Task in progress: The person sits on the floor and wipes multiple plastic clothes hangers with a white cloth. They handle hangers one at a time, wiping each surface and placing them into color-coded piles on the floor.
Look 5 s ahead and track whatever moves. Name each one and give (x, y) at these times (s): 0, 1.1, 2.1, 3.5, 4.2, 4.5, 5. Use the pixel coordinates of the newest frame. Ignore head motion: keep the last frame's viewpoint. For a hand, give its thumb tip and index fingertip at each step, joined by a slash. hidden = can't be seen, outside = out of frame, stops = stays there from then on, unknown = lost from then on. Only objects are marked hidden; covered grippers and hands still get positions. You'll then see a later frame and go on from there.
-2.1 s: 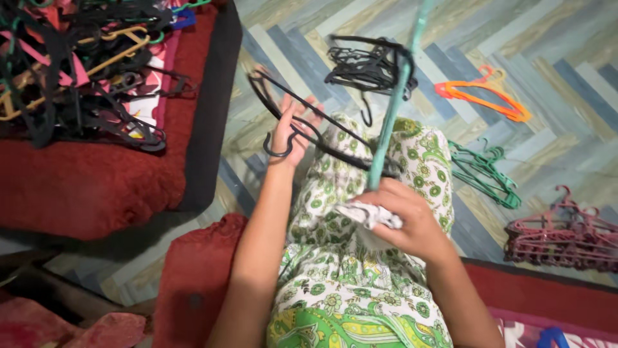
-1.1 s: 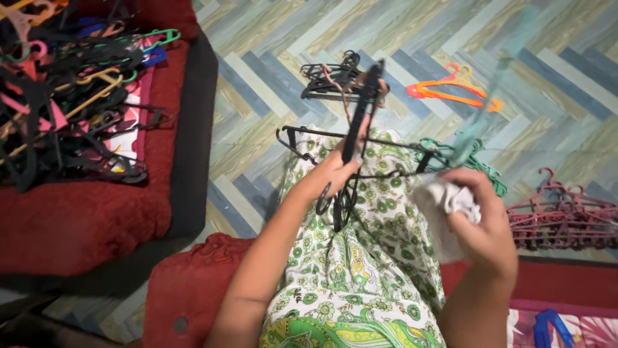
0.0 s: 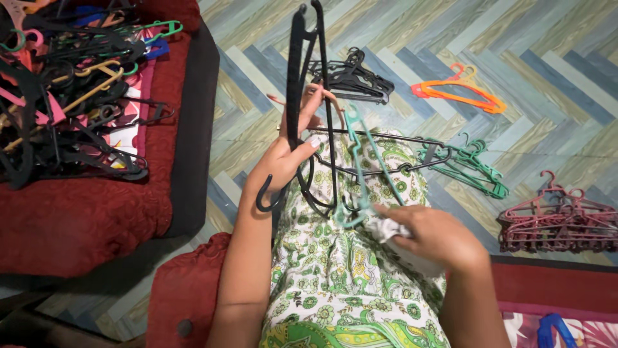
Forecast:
white cloth: (398, 237) (346, 110) (363, 129) (490, 199) (449, 140) (394, 162) (412, 153)
peach plastic hanger: (309, 99) (297, 94) (331, 68) (328, 152) (395, 145) (353, 149) (354, 144)
teal plastic hanger: (367, 169) (416, 219) stops
thick black plastic hangers: (311, 116) (337, 140) (352, 143) (370, 227) stops
left hand: (315, 147)/(320, 94) (335, 161)/(347, 150) (344, 183)/(352, 176) (304, 160)/(323, 124) (371, 159)/(353, 116) (329, 144)/(352, 130) (328, 150)/(350, 152)
right hand: (393, 238)/(378, 205) (341, 127)/(342, 113) (390, 105)/(385, 93) (541, 199)/(520, 170) (475, 143)/(473, 127) (422, 150)/(417, 137) (433, 159)/(441, 128)

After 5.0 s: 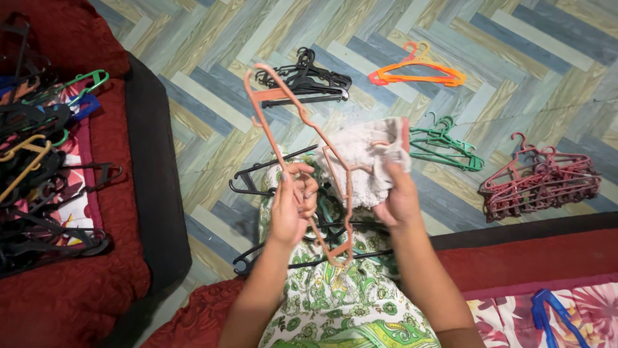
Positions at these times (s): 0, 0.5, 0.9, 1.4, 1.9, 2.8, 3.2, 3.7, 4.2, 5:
white cloth: (367, 159) (344, 204) (366, 158) (349, 177) (358, 227) (342, 184) (333, 198) (325, 202) (322, 192) (377, 172)
peach plastic hanger: (309, 162) (309, 175) (314, 154) (320, 157) (320, 161) (292, 157) (276, 154) (265, 147) (258, 134) (321, 139)
left hand: (284, 175)/(307, 172) (284, 181)/(302, 195) (295, 180)/(320, 185) (296, 176)/(320, 182) (287, 173)/(305, 191) (257, 174)/(279, 187) (256, 176)/(278, 187) (246, 177)/(270, 182) (303, 174)/(305, 151) (309, 179)/(322, 166)
right hand: (387, 161)/(390, 129) (352, 211)/(354, 199) (388, 150)/(388, 132) (366, 168)/(349, 167) (351, 183)/(336, 198) (371, 164)/(351, 158) (360, 192)/(345, 162) (338, 200)/(334, 184) (330, 212)/(328, 193) (407, 164)/(394, 145)

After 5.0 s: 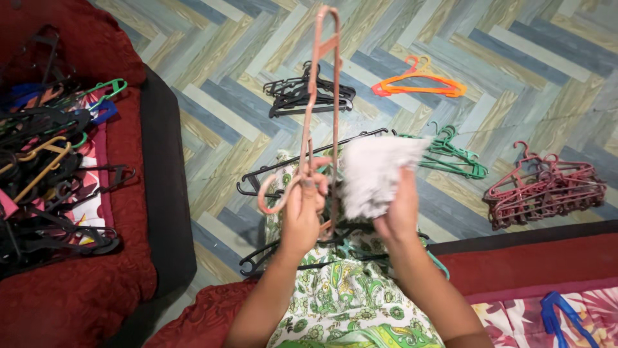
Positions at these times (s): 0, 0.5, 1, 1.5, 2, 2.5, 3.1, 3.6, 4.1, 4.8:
white cloth: (377, 172) (349, 175) (361, 168) (353, 176) (365, 186) (340, 201) (365, 171) (352, 155) (366, 152) (363, 165)
peach plastic hanger: (321, 140) (369, 162) (364, 163) (346, 183) (311, 163) (259, 231) (289, 109) (271, 125) (265, 154) (273, 181)
left hand: (310, 179)/(323, 167) (337, 196)/(341, 200) (338, 202)/(340, 207) (334, 199)/(331, 206) (297, 188)/(307, 199) (293, 213)/(289, 225) (316, 182)/(294, 156) (319, 175)/(325, 173) (319, 177)/(325, 173) (341, 177)/(345, 172)
right hand: (405, 164)/(393, 146) (357, 185)/(364, 156) (376, 165)/(373, 148) (366, 172)/(362, 154) (382, 182)/(387, 162) (350, 214)/(342, 191) (366, 179)/(368, 148) (355, 147)/(350, 145) (362, 155)/(368, 136) (366, 163)/(357, 152)

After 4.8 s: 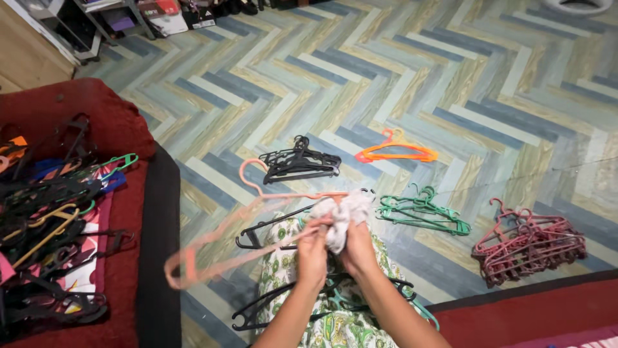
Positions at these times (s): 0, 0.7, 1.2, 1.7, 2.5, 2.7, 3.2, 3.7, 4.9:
white cloth: (343, 215) (399, 192) (373, 199) (316, 252) (332, 232) (360, 213) (377, 210) (345, 213) (376, 211)
peach plastic hanger: (261, 230) (338, 221) (331, 230) (301, 200) (317, 216) (319, 232) (318, 239) (317, 223) (252, 185)
left hand: (323, 226)/(327, 221) (300, 237)/(295, 234) (300, 242)/(306, 255) (281, 227)/(290, 234) (296, 237)/(298, 250) (290, 250)/(291, 263) (293, 251)/(292, 264) (293, 236)/(298, 248) (236, 221)/(243, 230)
right hand: (345, 213)/(338, 203) (411, 183)/(397, 177) (378, 189)/(369, 188) (317, 251)/(313, 239) (344, 223)/(331, 228) (368, 205)/(356, 200) (385, 195)/(369, 190) (352, 203)/(349, 196) (381, 202)/(370, 200)

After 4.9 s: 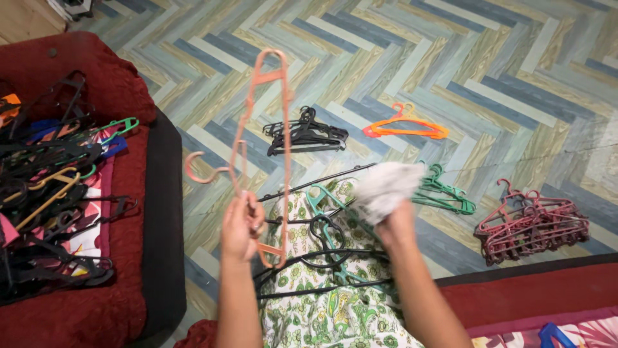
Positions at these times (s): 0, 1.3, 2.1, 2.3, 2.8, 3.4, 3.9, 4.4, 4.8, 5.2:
white cloth: (388, 189) (332, 216) (349, 205) (338, 209) (348, 205) (384, 189) (378, 199) (358, 208) (375, 198) (356, 207)
peach plastic hanger: (261, 159) (259, 151) (261, 142) (278, 136) (337, 161) (325, 206) (295, 194) (277, 174) (278, 170) (301, 151)
left hand: (245, 196)/(252, 206) (265, 188)/(281, 189) (263, 185)/(280, 195) (282, 192)/(297, 204) (311, 198)/(319, 215) (288, 212)/(291, 228) (328, 214)/(315, 208) (303, 200)/(314, 193) (291, 198)/(300, 201) (309, 199)/(318, 206)
right hand: (395, 180)/(383, 178) (329, 216)/(327, 208) (357, 202)/(336, 209) (334, 205)/(331, 203) (351, 196)/(347, 189) (397, 177)/(385, 172) (387, 187)/(375, 178) (366, 198)/(356, 193) (390, 189)/(368, 187) (357, 203)/(351, 201)

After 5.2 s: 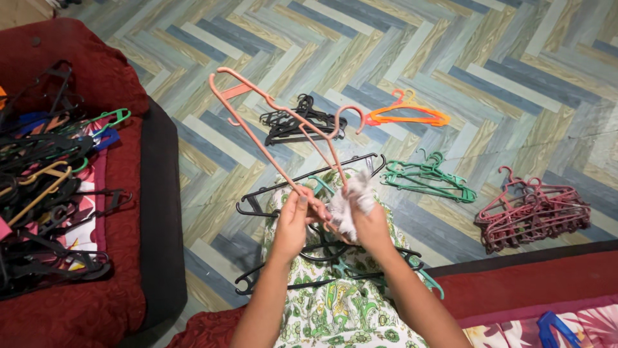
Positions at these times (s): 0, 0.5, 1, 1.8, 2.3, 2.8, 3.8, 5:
white cloth: (351, 201) (380, 206) (390, 219) (433, 183) (442, 177) (402, 147) (394, 142) (348, 199)
peach plastic hanger: (295, 145) (298, 139) (345, 141) (420, 166) (456, 146) (409, 131) (401, 115) (401, 115)
thick black plastic hangers: (326, 265) (326, 265) (326, 265) (326, 265) (326, 265) hidden hidden (309, 259)
left hand: (303, 194)/(313, 201) (317, 178)/(327, 181) (379, 202)/(375, 179) (359, 205)/(359, 205) (382, 159)/(382, 141) (392, 133)/(385, 110) (393, 128)/(386, 106) (314, 213)/(319, 207)
right hand: (352, 196)/(347, 194) (373, 210)/(371, 199) (393, 220)/(400, 210) (439, 181)/(426, 175) (449, 166)/(443, 161) (407, 140)/(405, 136) (403, 136)/(394, 133) (357, 217)/(356, 194)

